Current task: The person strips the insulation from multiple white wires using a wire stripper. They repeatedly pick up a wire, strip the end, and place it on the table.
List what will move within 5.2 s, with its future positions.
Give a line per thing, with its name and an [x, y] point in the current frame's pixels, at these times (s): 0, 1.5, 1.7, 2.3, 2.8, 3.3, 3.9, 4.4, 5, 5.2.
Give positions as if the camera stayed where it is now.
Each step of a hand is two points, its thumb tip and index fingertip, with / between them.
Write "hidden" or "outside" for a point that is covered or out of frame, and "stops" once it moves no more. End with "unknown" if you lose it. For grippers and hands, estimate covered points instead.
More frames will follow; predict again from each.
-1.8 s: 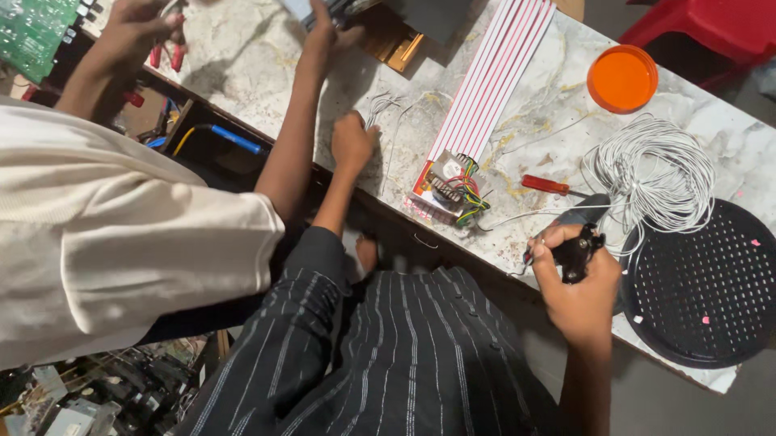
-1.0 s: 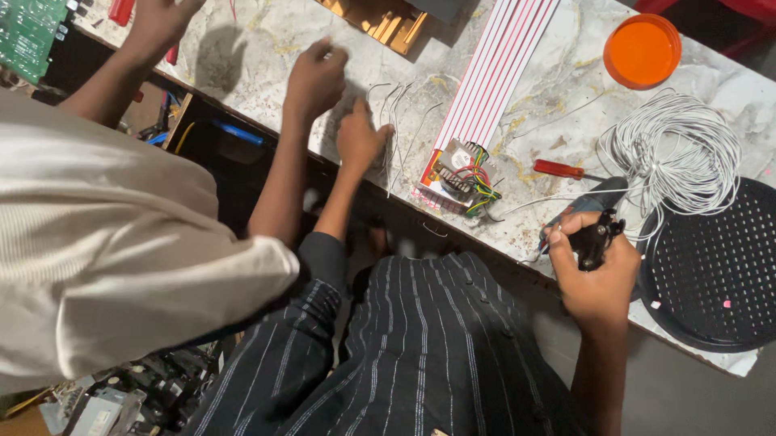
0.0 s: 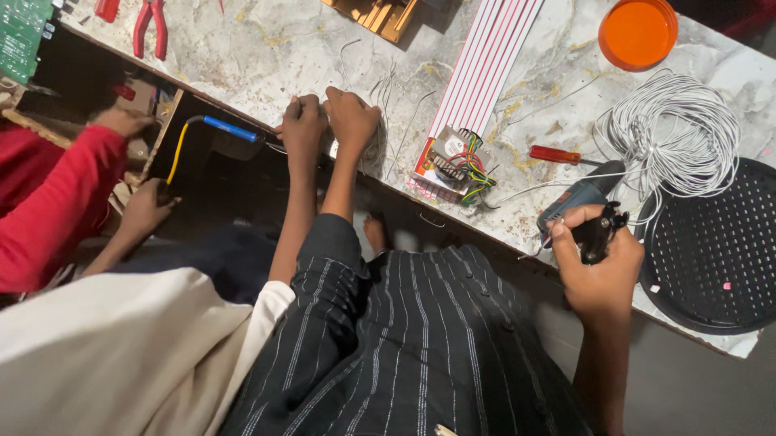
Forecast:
wire stripper with red and blue handles: [592, 234] [589, 222] [601, 209] [655, 236] [645, 247] [553, 220] [473, 194] [499, 226] [550, 252] [549, 248]
short white wire piece: hidden [401, 86] [540, 160] [591, 193] [586, 203] [496, 184] [423, 170] [449, 175] [507, 199] [513, 188]
left hand: [373, 108]/[362, 108] [408, 86]/[404, 89] [535, 161]/[536, 155] [583, 193]/[574, 186] [586, 209]/[578, 196] [495, 191]/[498, 185] [425, 174]/[437, 161] [446, 185]/[454, 182] [501, 203]/[500, 191] [511, 177]/[515, 187]
right hand: [557, 225]/[566, 223] [554, 215]/[562, 216] [558, 200]/[570, 198] [592, 197]/[629, 191] [581, 210]/[620, 197] [500, 192]/[522, 173] [426, 174]/[431, 156] [459, 193]/[457, 193] [507, 208]/[530, 215] [511, 195]/[542, 210]

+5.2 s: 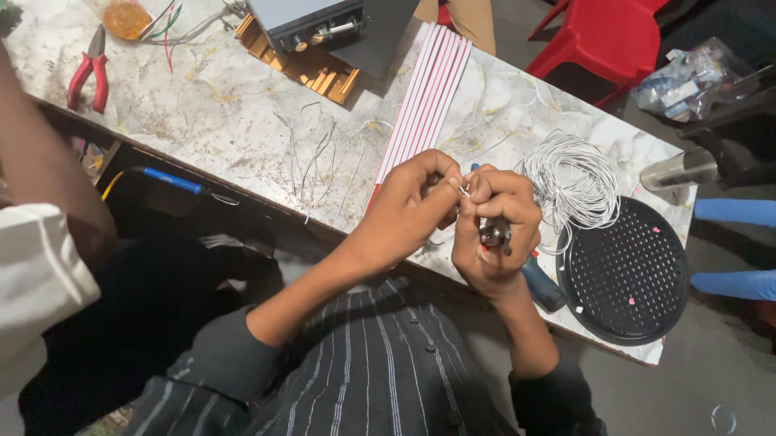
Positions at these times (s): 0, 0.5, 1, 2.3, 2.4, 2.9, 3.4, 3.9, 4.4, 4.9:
wire stripper with red and blue handles: [492, 231] [513, 186] [465, 204] [457, 187] [455, 188] [479, 197] [473, 199] [464, 202] [479, 194] [500, 150]
short white wire piece: [462, 188] [458, 173] [457, 169] [438, 170] [441, 158] [457, 172] [437, 176] [438, 184] [442, 185] [419, 197]
left hand: [459, 180]/[462, 190] [454, 182]/[459, 176] [455, 177]/[450, 175] [446, 164]/[437, 158] [443, 154]/[440, 147] [454, 181]/[455, 174] [448, 182]/[445, 177] [461, 204]/[418, 201] [465, 193]/[430, 192] [423, 204]/[422, 203]
right hand: [460, 193]/[486, 200] [465, 174]/[487, 166] [435, 197]/[451, 195] [428, 185]/[433, 184] [429, 183]/[438, 180] [451, 201]/[461, 186] [447, 201]/[470, 209] [443, 212]/[444, 204] [451, 199]/[451, 194] [480, 148]/[495, 138]

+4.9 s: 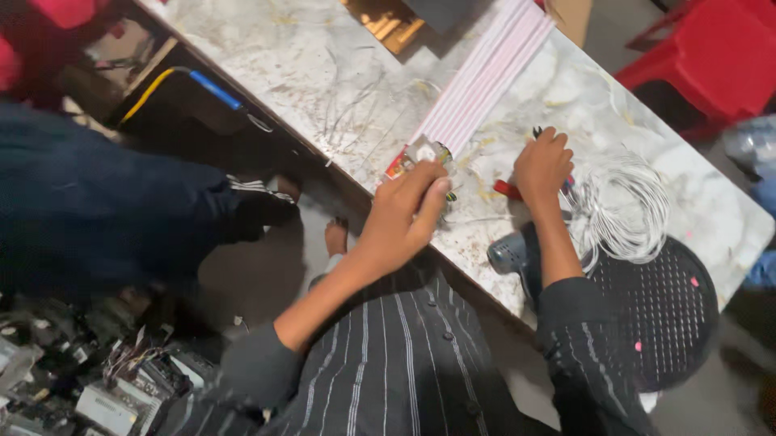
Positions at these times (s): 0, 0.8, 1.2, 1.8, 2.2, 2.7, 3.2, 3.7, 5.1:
wire stripper with red and blue handles: [546, 151] [521, 130] stops
short white wire piece: [440, 178] [366, 225] [292, 163] [192, 100] [170, 84] [189, 107] [185, 119] [261, 175] [11, 164]
left hand: [442, 187]/[443, 186] [342, 215]/[345, 218] [280, 163]/[284, 169] [175, 98]/[182, 110] [148, 76]/[153, 88] [165, 103]/[172, 106] [172, 113]/[181, 126] [252, 180]/[254, 192] [12, 166]/[24, 169]
right hand: [525, 144]/[544, 137] [401, 221]/[398, 202] [303, 153]/[307, 146] [210, 79]/[211, 89] [186, 67]/[188, 67] [208, 97]/[214, 99] [197, 109]/[197, 104] [276, 168]/[282, 171] [204, 63]/[209, 63]

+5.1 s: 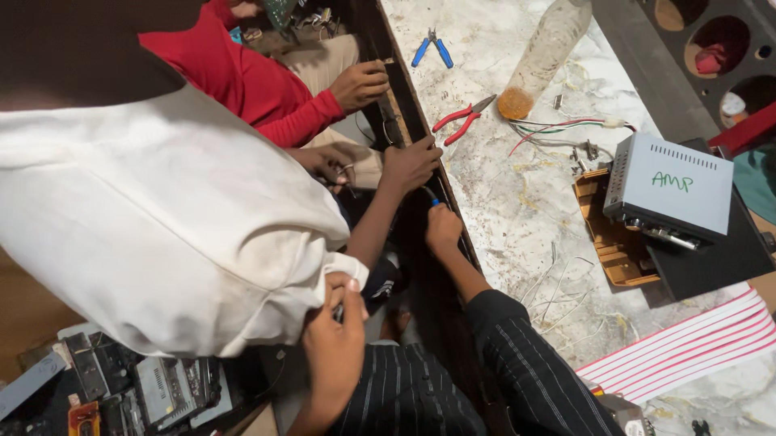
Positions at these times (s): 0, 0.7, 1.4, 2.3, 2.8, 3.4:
short white wire piece: [349, 282] [415, 234] [473, 299] [516, 414] [533, 417] outside
left hand: [351, 286]/[352, 289] [413, 241]/[409, 239] [470, 291]/[467, 291] [511, 407]/[510, 406] [515, 413]/[517, 415] [363, 316]/[365, 314]
right hand: [438, 211]/[441, 213] [436, 215]/[432, 216] [476, 304]/[473, 303] [520, 415]/[520, 417] [543, 426]/[542, 427] outside

